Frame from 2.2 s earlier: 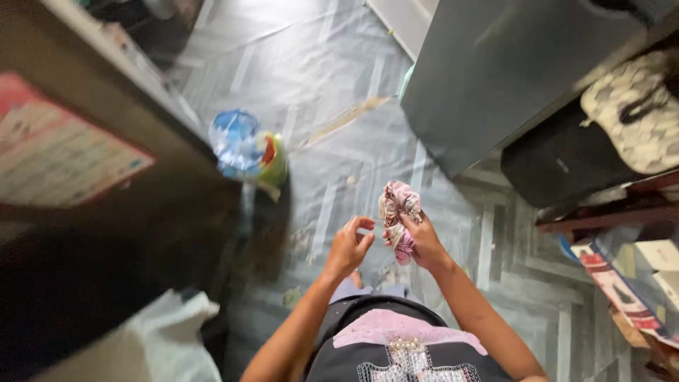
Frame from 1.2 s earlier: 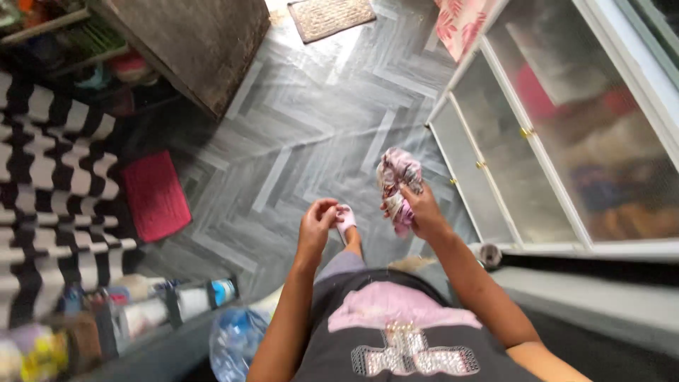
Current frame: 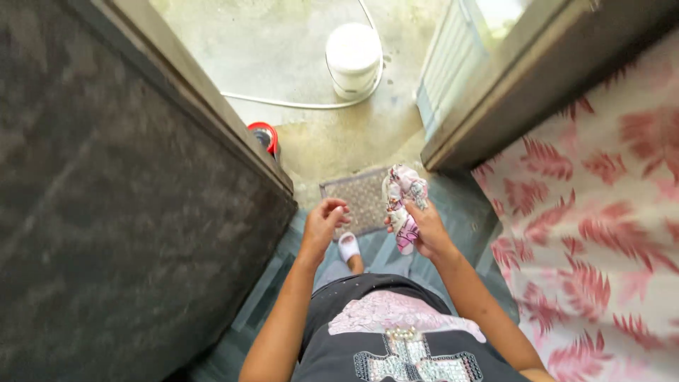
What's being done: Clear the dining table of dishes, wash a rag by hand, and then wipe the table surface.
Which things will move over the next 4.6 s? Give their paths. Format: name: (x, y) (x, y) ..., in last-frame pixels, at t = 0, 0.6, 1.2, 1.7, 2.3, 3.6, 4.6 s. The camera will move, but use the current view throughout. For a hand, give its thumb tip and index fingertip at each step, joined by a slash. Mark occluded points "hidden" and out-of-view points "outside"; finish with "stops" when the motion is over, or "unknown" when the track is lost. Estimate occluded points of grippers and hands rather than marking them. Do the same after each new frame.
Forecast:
pink patterned rag: (404, 204) (357, 7) outside outside outside outside outside
left hand: (339, 208)/(343, 204) (323, 10)/(327, 9) outside outside outside outside outside
right hand: (405, 200)/(396, 192) outside/(350, 2) outside outside outside outside outside

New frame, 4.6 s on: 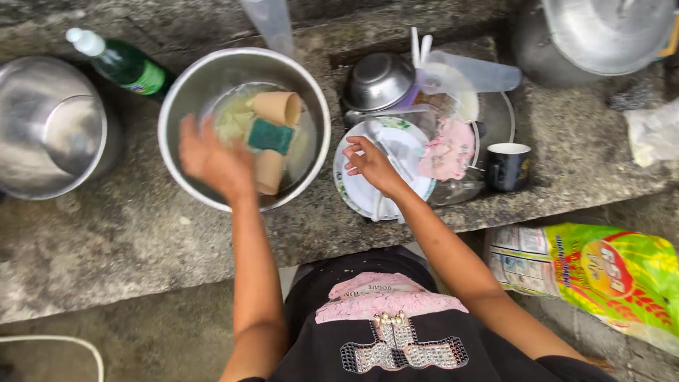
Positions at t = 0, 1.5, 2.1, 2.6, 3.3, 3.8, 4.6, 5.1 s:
steel basin with paper cups and sponge: (245, 127) (616, 157) (593, 173) stops
empty steel basin: (48, 127) (48, 127) (48, 127) (48, 127) (48, 127) (45, 126) (286, 184) (246, 334)
green dish soap bottle: (125, 66) (125, 66) (125, 66) (136, 68) (295, 27) (316, 49) stops
tall clear plastic tumbler: (269, 23) (269, 23) (269, 23) (269, 23) outside outside stops
left hand: (240, 141)/(215, 117) (560, 129)/(563, 115) (313, 125)/(305, 109) (176, 82)/(106, 72) (314, 56)/(273, 18) (103, 140)/(110, 132) (290, 247)/(296, 238) outside
right hand: (351, 152)/(348, 139) (626, 238)/(635, 237) (565, 147)/(606, 124) (262, 24)/outside outside (323, 31)/outside (364, 220)/(373, 199) outside

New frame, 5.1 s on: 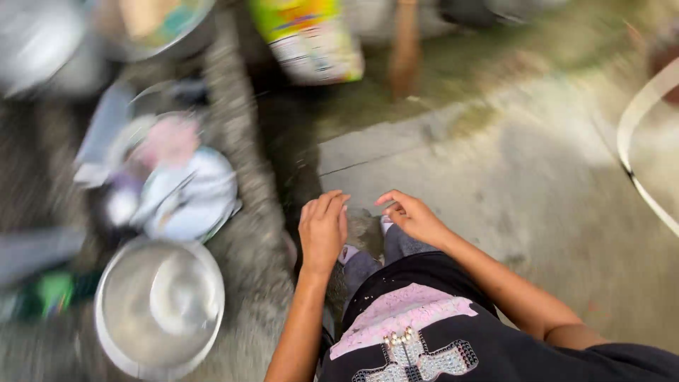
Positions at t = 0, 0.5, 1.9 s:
left hand: (342, 209)/(344, 197) (548, 209)/(557, 209) outside
right hand: (391, 212)/(379, 201) (528, 252)/(530, 242) outside

